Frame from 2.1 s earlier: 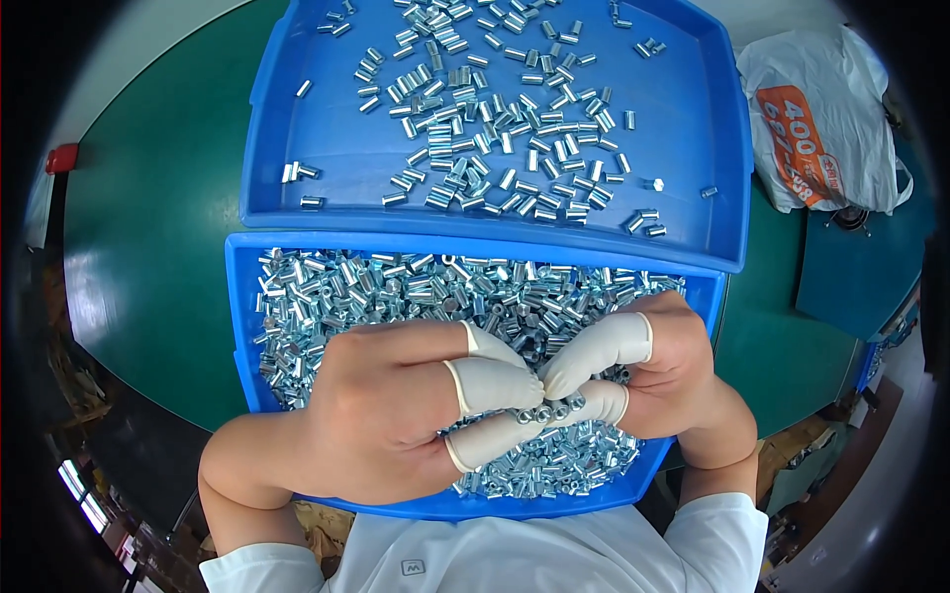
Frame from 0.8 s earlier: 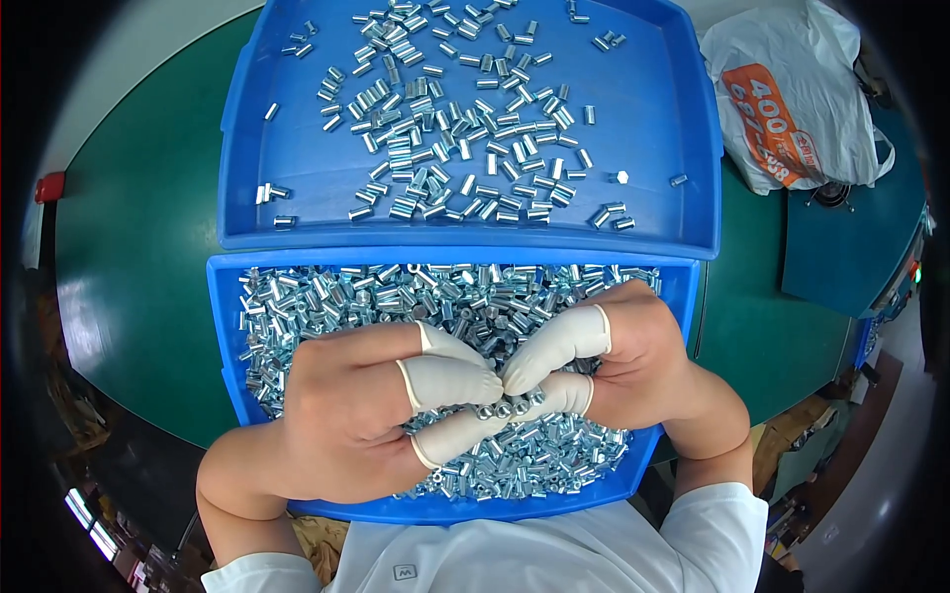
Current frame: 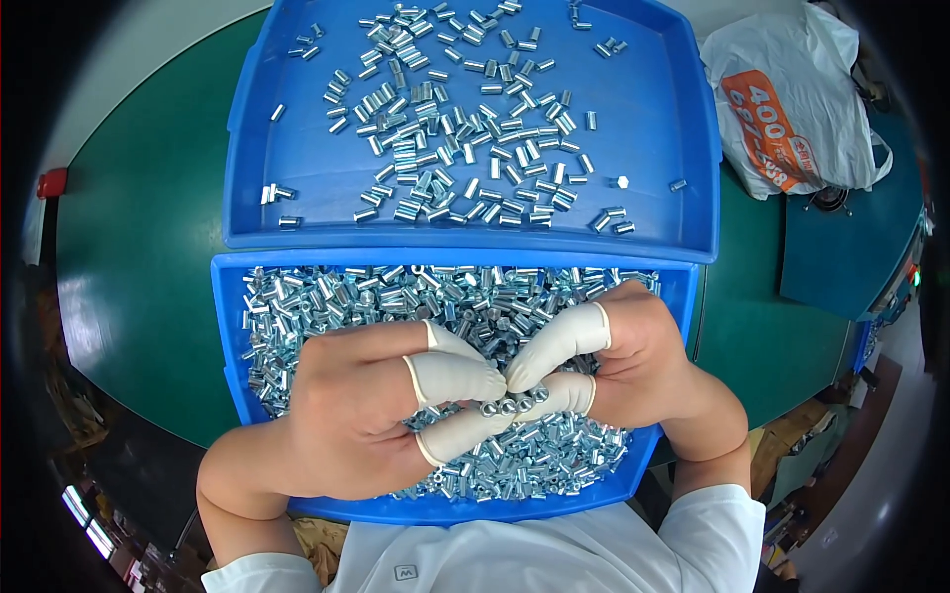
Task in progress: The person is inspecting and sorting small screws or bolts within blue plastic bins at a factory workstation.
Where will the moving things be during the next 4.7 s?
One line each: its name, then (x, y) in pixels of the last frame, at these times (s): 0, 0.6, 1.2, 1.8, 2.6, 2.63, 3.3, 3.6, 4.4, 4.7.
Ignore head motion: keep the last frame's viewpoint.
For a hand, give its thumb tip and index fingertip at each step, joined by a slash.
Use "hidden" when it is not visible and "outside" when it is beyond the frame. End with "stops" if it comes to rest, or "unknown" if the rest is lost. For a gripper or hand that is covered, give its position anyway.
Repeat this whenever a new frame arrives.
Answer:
bunch of silver threaded standoffs: (515, 403) (517, 402) (504, 378) (501, 354) hidden hidden hidden hidden hidden hidden
left hand: (489, 417)/(496, 387) (493, 418)/(499, 385) (481, 406)/(485, 365) (474, 381)/(478, 348) (441, 343)/(442, 297) (440, 350)/(443, 304) (407, 340)/(400, 305) (379, 369)/(392, 327) (356, 356)/(391, 321) (359, 358)/(395, 323)
right hand: (519, 419)/(518, 384) (518, 419)/(522, 384) (516, 400)/(503, 359) (514, 377)/(497, 338) (528, 333)/(513, 304) (530, 342)/(517, 312) (546, 355)/(534, 328) (550, 355)/(543, 331) (561, 362)/(550, 341) (572, 372)/(552, 348)

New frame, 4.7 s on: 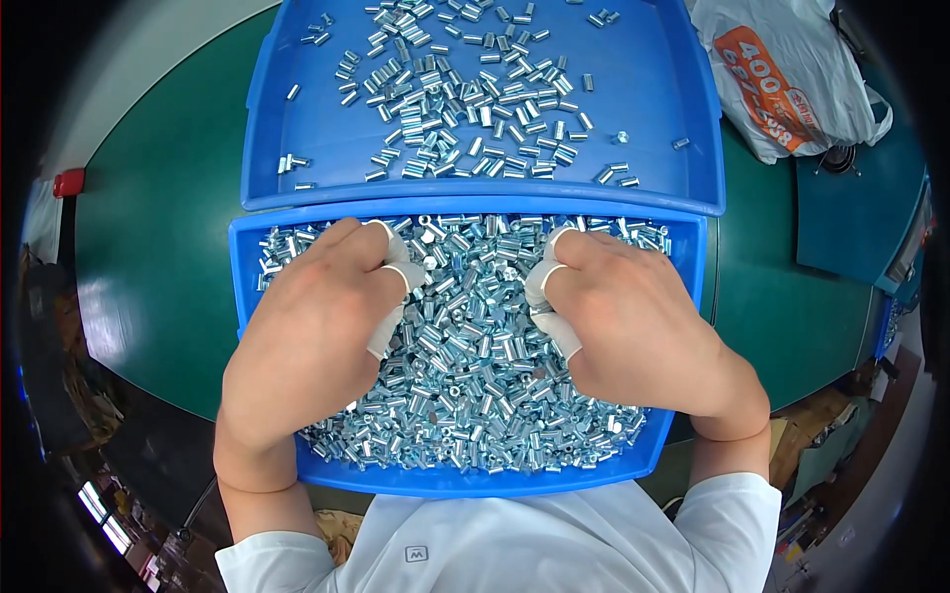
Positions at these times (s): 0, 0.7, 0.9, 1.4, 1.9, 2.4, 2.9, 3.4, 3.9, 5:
bunch of silver threaded standoffs: hidden (535, 289) (525, 300) (521, 303) (519, 302) (515, 308) (516, 305) (515, 302) (484, 307) (520, 337)
left hand: (370, 317)/(404, 280) (373, 311)/(388, 288) (386, 312)/(403, 279) (380, 311)/(400, 284) (382, 311)/(398, 286) (465, 326)/(463, 298) (484, 327)/(493, 295) (471, 324)/(485, 293) (472, 317)/(479, 288) (496, 362)/(505, 319)
right hand: (585, 331)/(563, 305) (568, 302)/(545, 281) (530, 309)/(526, 291) (523, 320)/(522, 296) (519, 321)/(515, 294) (513, 324)/(514, 293) (514, 329)/(510, 292) (515, 322)/(508, 291) (593, 337)/(580, 314) (524, 351)/(521, 311)

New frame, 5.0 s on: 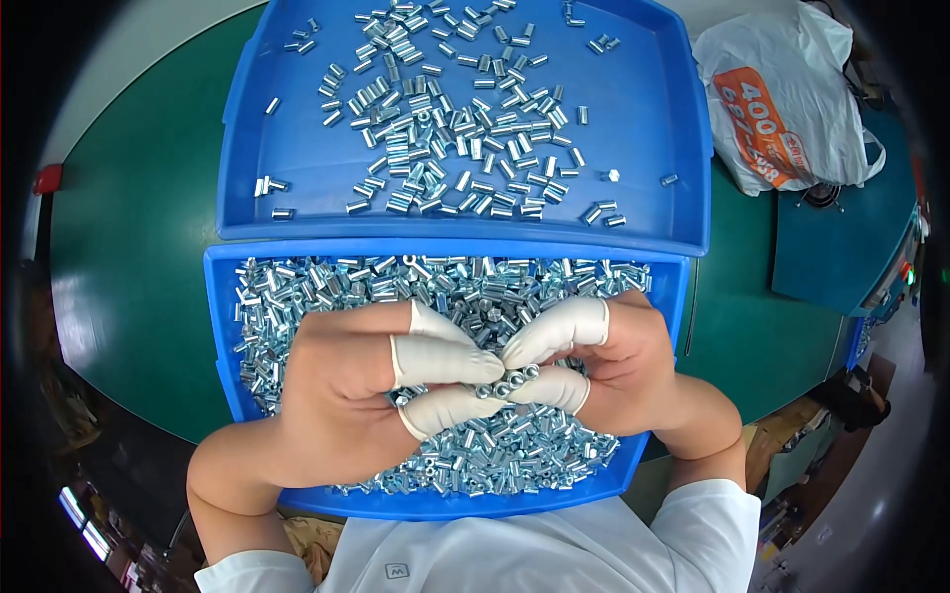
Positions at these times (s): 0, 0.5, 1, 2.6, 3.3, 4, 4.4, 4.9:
bunch of silver threaded standoffs: (508, 384) (510, 390) (513, 401) (515, 412) (510, 412) (511, 413) (508, 351) (500, 340)
left hand: (484, 407)/(494, 370) (488, 413)/(497, 370) (484, 420)/(498, 376) (493, 432)/(503, 387) (491, 427)/(499, 388) (490, 426)/(497, 387) (495, 382)/(492, 339) (483, 367)/(480, 332)
right hand: (510, 396)/(508, 358) (511, 403)/(516, 370) (513, 408)/(517, 378) (517, 423)/(520, 384) (515, 423)/(516, 386) (513, 421)/(515, 387) (513, 377)/(510, 337) (510, 367)/(496, 324)

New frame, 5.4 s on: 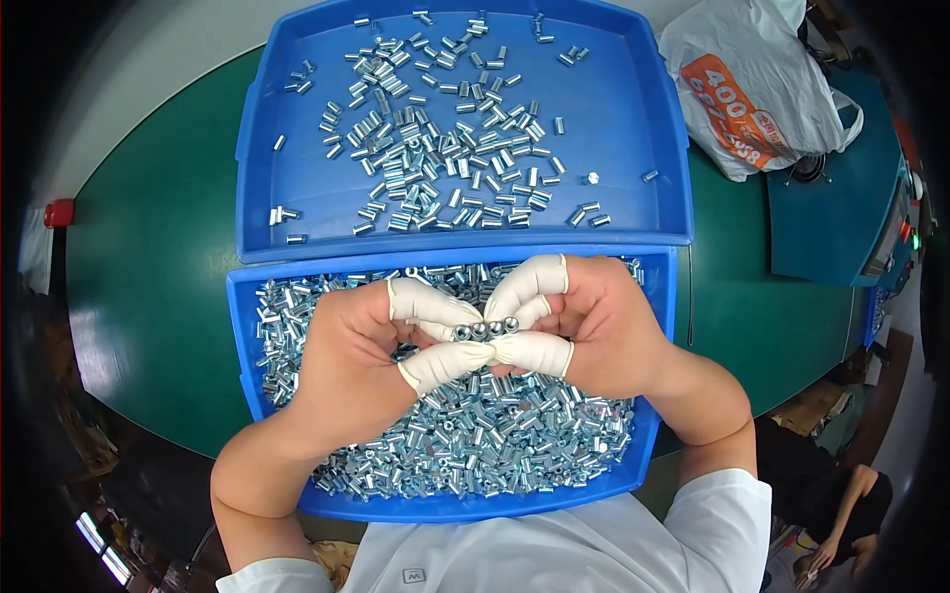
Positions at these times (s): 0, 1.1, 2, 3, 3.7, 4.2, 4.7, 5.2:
left hand: (472, 360)/(470, 323) (405, 306)/(407, 272) (357, 320)/(379, 289) (378, 326)/(385, 315) (388, 324)/(390, 308) (390, 324)/(400, 301) (378, 327)/(393, 312) (390, 315)/(398, 306)
right hand: (498, 349)/(488, 317) (511, 303)/(496, 279) (506, 308)/(498, 284) (502, 353)/(497, 338) (502, 351)/(491, 332) (511, 354)/(498, 343) (500, 365)/(482, 338) (510, 326)/(494, 327)

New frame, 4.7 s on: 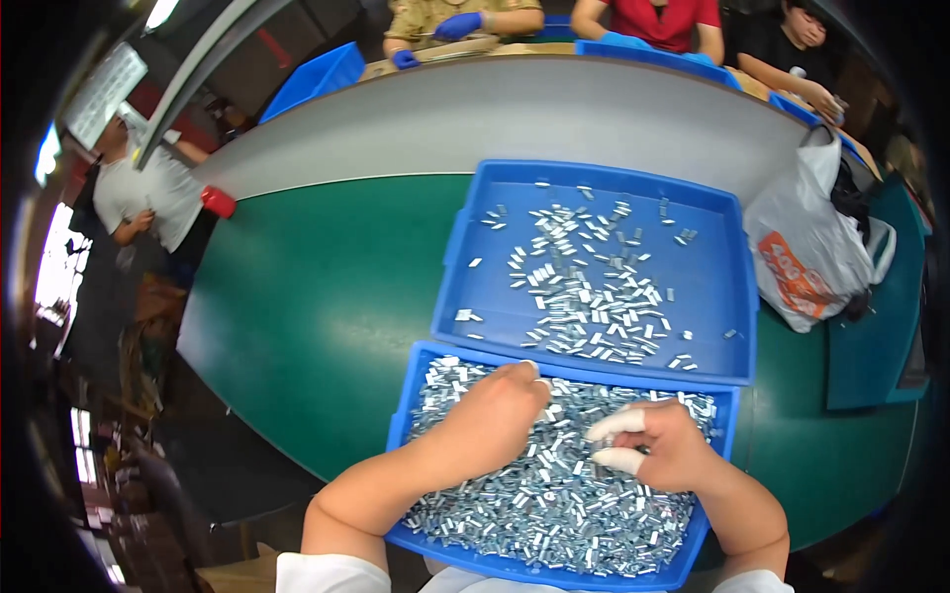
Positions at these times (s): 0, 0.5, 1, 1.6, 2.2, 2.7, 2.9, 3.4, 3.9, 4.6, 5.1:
bunch of silver threaded standoffs: (600, 443) (603, 436) (609, 428) (590, 421) (590, 431) (598, 431) (596, 435) (595, 446) (597, 459) (601, 470) (598, 471)
left hand: (515, 414)/(530, 405) (525, 409)/(533, 404) (565, 409)/(564, 397) (584, 434)/(588, 417) (575, 440)/(586, 422) (584, 443)/(591, 422) (582, 445)/(587, 424) (577, 456)/(585, 433) (580, 471)/(586, 445) (582, 480)/(593, 453) (580, 484)/(587, 454)
right hand: (597, 458)/(590, 435) (612, 432)/(600, 431) (617, 422)/(604, 419) (608, 423)/(599, 409) (605, 436)/(601, 416) (601, 443)/(603, 414) (599, 449)/(601, 427) (594, 456)/(599, 435) (597, 469)/(600, 448) (605, 474)/(603, 455) (603, 474)/(601, 454)

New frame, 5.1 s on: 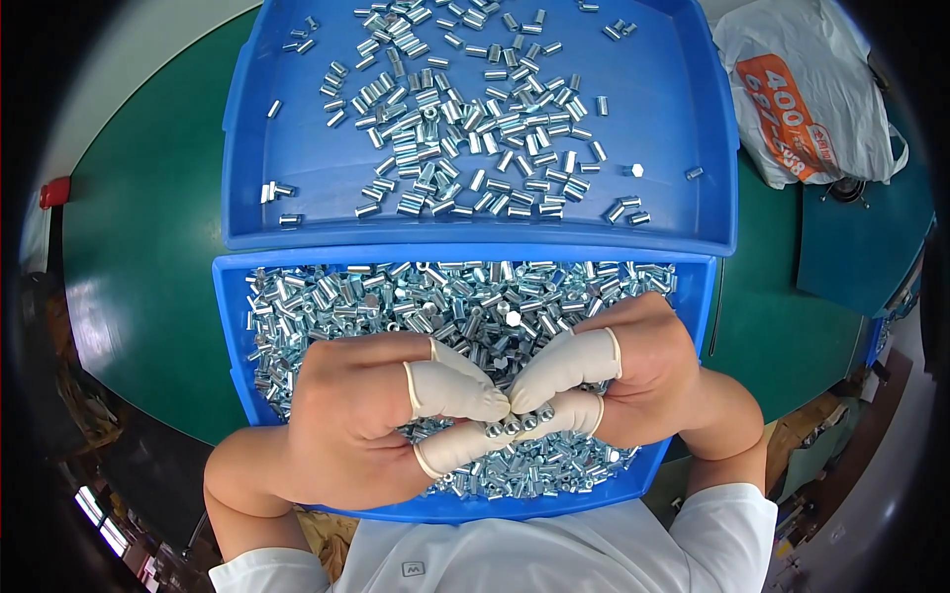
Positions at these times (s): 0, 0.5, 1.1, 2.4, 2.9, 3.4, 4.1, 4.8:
right hand: (529, 427)/(520, 394) (533, 419)/(522, 401) (529, 435)/(522, 402) (531, 442)/(525, 403) (527, 438)/(527, 402) (533, 425)/(524, 404) (531, 443)/(532, 400) (549, 303)/(531, 234)

